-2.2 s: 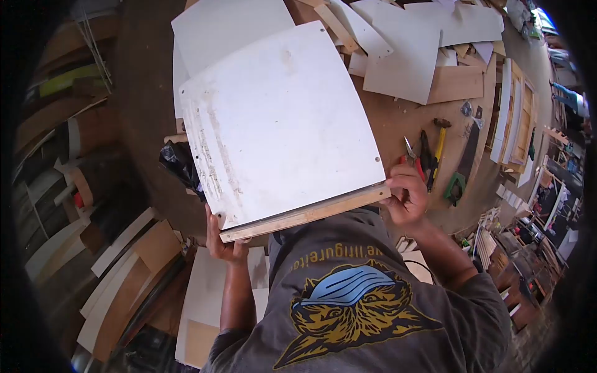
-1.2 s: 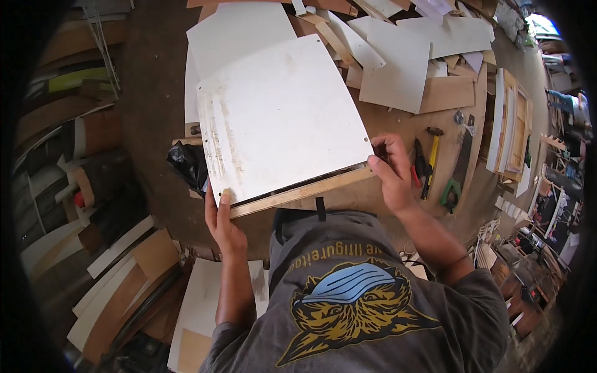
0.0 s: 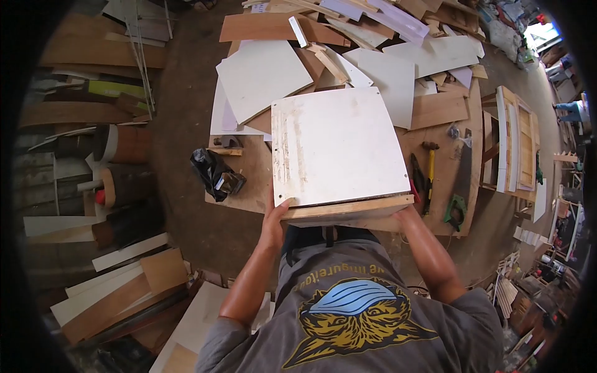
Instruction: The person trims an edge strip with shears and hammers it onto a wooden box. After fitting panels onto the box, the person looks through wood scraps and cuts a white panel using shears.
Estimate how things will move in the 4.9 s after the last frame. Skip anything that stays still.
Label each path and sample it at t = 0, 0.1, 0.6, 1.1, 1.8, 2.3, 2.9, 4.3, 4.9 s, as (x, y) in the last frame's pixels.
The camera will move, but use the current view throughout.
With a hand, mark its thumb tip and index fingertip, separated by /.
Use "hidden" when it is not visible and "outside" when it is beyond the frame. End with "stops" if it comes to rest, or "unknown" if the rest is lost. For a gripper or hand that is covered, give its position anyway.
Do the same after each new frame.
white wooden box: (338, 152) (337, 153) (343, 156) (337, 158) (335, 173) stops
white rectangular panel: (386, 82) (386, 82) (386, 82) (386, 82) (411, 80) (437, 98) (327, 162) (340, 137) (346, 153)
left hand: (287, 205)/(276, 178) (285, 205)/(275, 178) (278, 201)/(274, 174) (317, 170)/(299, 132) (379, 124)/(368, 109) (306, 124)/(295, 102) (293, 191)/(290, 158) (292, 138)/(285, 119) (290, 162)/(276, 139)
right hand: (385, 172)/(377, 168) (384, 173)/(377, 169) (404, 184)/(398, 175) (404, 156)/(396, 149) (432, 106)/(430, 108) (467, 138)/(468, 125) (370, 178)/(378, 158) (389, 158)/(404, 137) (390, 146)/(400, 143)

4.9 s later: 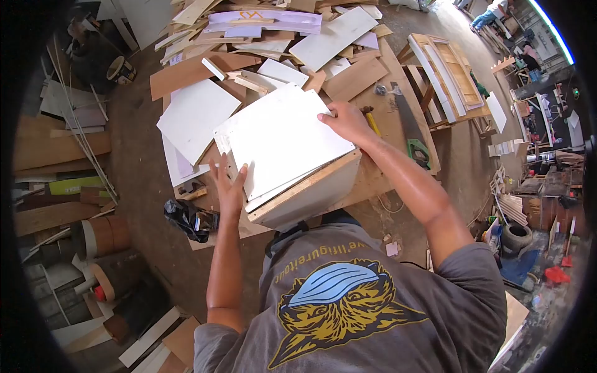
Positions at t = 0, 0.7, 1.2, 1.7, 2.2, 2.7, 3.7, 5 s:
white rectangular panel: (287, 140) (285, 149) (288, 149) (288, 143) (295, 114) (260, 80) (256, 72) (256, 72)
small white scrap piece: hidden hidden hidden hidden hidden hidden (293, 68) (131, 197)
left hand: (245, 169)/(226, 156) (253, 187)/(233, 169) (252, 189)/(232, 170) (264, 183)/(232, 166) (275, 110)/(255, 107) (251, 82)/(229, 79) (291, 66)/(283, 71) (123, 196)/(130, 193)
right hand: (320, 117)/(328, 113) (322, 128)/(329, 118) (328, 129)/(333, 115) (326, 131)/(329, 113) (335, 95)/(330, 86) (298, 69)/(298, 65) (299, 72)/(292, 64) (128, 200)/(128, 187)

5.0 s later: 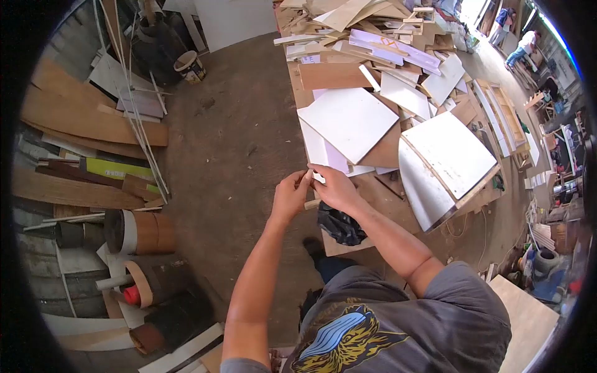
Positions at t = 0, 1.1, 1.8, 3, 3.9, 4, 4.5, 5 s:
long white strip: (350, 13) (350, 13) (350, 13) (350, 13) (360, 8) (364, 12) (351, 6) outside
brown plywood board: (334, 76) (334, 76) (331, 53) (374, 40) (364, 50) (367, 56) (347, 48) (345, 50)
small white scrap piece: (318, 177) (284, 92) hidden hidden hidden hidden hidden hidden
left hand: (310, 173)/(307, 174) (273, 86)/(277, 95) (303, 29)/(306, 33) (325, 16)/(322, 19) (325, 6)/(325, 10) (325, 9)/(325, 13) (325, 6)/(328, 10) outside
right hand: (314, 179)/(311, 165) (279, 91)/(292, 93) (316, 43)/(316, 45) (353, 16)/(360, 23) (337, 18)/(342, 21) (342, 24)/(348, 27) (318, 14)/(317, 17) (288, 15)/(287, 20)

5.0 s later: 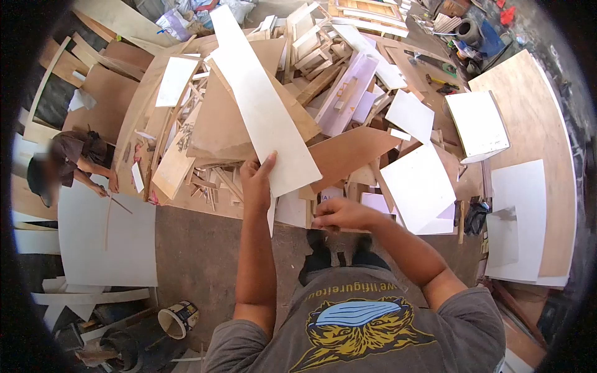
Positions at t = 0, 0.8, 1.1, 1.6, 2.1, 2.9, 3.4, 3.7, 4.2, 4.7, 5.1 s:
long white strip: (258, 101) (444, 184) (460, 183) (497, 150) (501, 143) (519, 116) (496, 99) (481, 88) stops
left hand: (274, 155)/(275, 151) (458, 203)/(456, 198) (484, 193)/(471, 192) (512, 183)/(508, 181) (524, 199)/(519, 195) (528, 163)/(524, 160) (518, 147)/(518, 141) (516, 138)/(513, 136) (512, 140)/(508, 138) (511, 142)/(507, 143) (511, 143)/(508, 144)
right hand: (316, 221)/(321, 225) (487, 244)/(484, 245) (498, 251)/(495, 249) (519, 208)/(517, 208) (532, 204)/(530, 198) (528, 146)/(526, 139) (506, 109)/(504, 103) (496, 103)/(491, 96) (508, 113)/(501, 111) (508, 121)/(501, 119) (508, 121)/(501, 119)

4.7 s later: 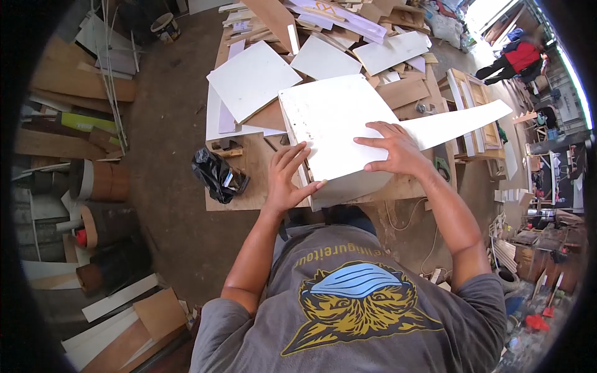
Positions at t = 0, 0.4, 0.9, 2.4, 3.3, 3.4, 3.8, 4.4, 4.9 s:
long white strip: (406, 136) (407, 135) (407, 135) (438, 125) (431, 131) (432, 131) (432, 128) (434, 123) (429, 123)
left hand: (322, 184)/(309, 150) (319, 182)/(307, 153) (320, 182)/(309, 154) (364, 167)/(360, 143) (356, 166)/(352, 143) (358, 167)/(352, 145) (406, 156)/(402, 137) (403, 149)/(400, 135) (402, 148)/(398, 134)
right hand: (367, 172)/(358, 140) (366, 172)/(357, 141) (365, 172)/(357, 140) (420, 148)/(416, 139) (418, 147)/(414, 139) (419, 147)/(415, 140) (417, 147)/(414, 136) (386, 161)/(404, 148) (391, 159)/(399, 149)

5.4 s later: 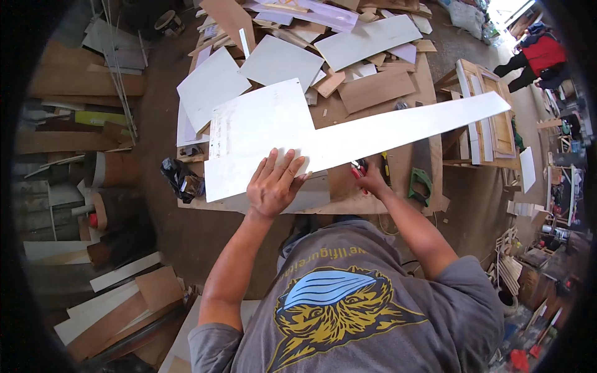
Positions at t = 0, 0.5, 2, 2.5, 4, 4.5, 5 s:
long white strip: (354, 140) (355, 140) (328, 147) (317, 151) (347, 145) stops
red-handled shears: (360, 172) (360, 168) (334, 195) (336, 200) (342, 194) stops
left hand: (304, 173)/(301, 158) (306, 177)/(302, 159) (302, 178)/(301, 160) (302, 179)/(299, 161) (322, 173)/(311, 139) (321, 174)/(306, 136) (320, 175)/(305, 135)
right hand: (354, 182)/(361, 166) (357, 178)/(364, 162) (327, 217)/(333, 195) (334, 220)/(337, 206) (334, 214)/(337, 209) stops

